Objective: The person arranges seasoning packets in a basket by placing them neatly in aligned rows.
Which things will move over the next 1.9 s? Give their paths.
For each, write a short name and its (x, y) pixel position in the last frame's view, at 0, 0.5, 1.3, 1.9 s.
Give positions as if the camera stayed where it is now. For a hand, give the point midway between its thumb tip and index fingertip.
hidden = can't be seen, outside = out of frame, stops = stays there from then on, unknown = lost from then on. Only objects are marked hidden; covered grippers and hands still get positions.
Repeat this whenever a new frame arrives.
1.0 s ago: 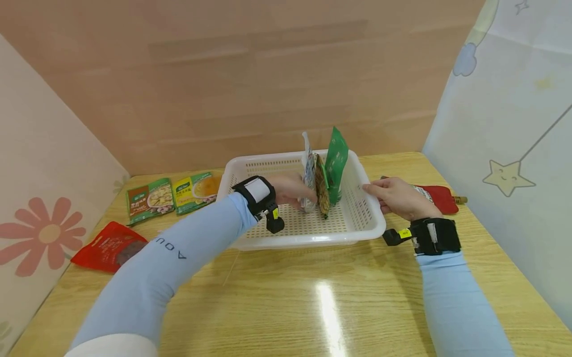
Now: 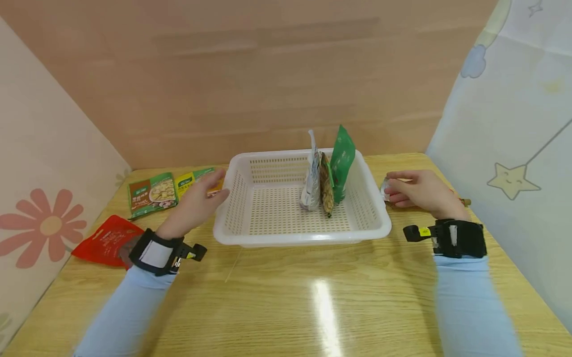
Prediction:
Heinz ketchup spout pouch: hidden (420, 197) (420, 198) (439, 187)

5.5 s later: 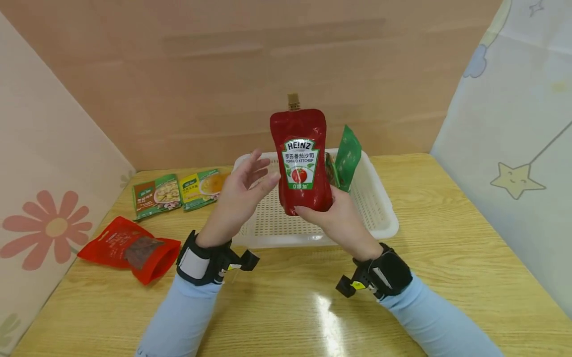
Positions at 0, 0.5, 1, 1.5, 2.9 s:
Heinz ketchup spout pouch: (300, 162) (287, 177) (274, 186) (269, 183) (288, 178)
left hand: (277, 162) (282, 166) (266, 164) (256, 164) (292, 158)
right hand: (304, 197) (315, 197) (304, 196) (331, 188) (377, 185)

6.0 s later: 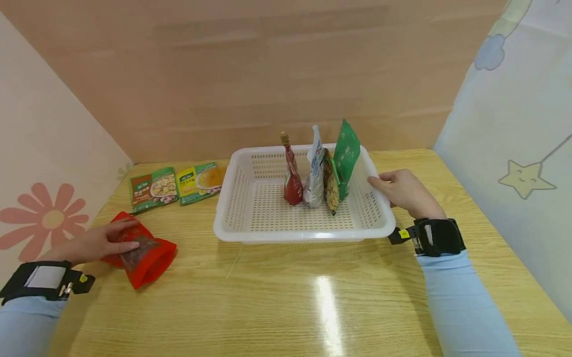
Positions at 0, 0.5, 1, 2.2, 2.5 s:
bright red spice bag: hidden (133, 248) hidden (181, 138) (224, 144)

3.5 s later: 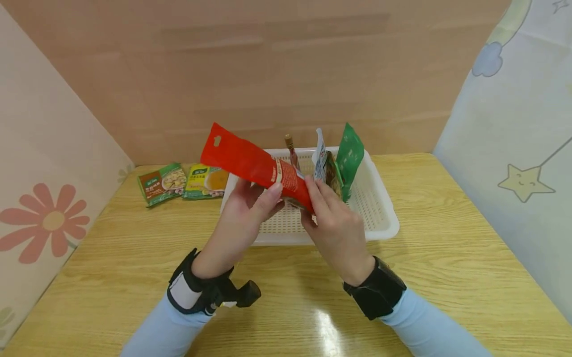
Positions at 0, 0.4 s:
bright red spice bag: (258, 167) (248, 174)
left hand: (276, 169) (262, 170)

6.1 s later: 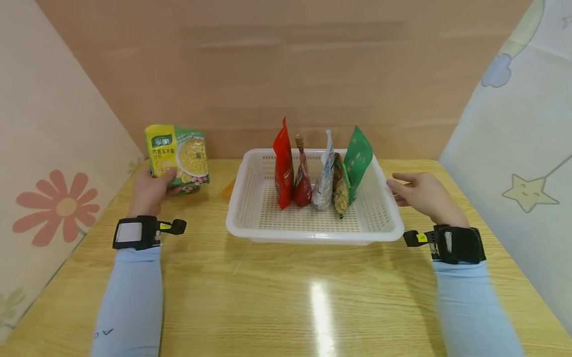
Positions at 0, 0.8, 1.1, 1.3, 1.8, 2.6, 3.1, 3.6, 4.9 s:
yellow-green corn soup packet: hidden (254, 152) (278, 161) (285, 165) (275, 174) (255, 189) (248, 183) (238, 176) (266, 172)

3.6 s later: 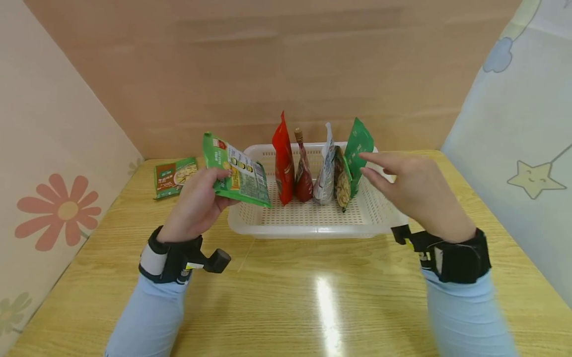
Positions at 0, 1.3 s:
yellow-green corn soup packet: (238, 173) (266, 168)
left hand: (228, 163) (273, 153)
right hand: (367, 165) (392, 179)

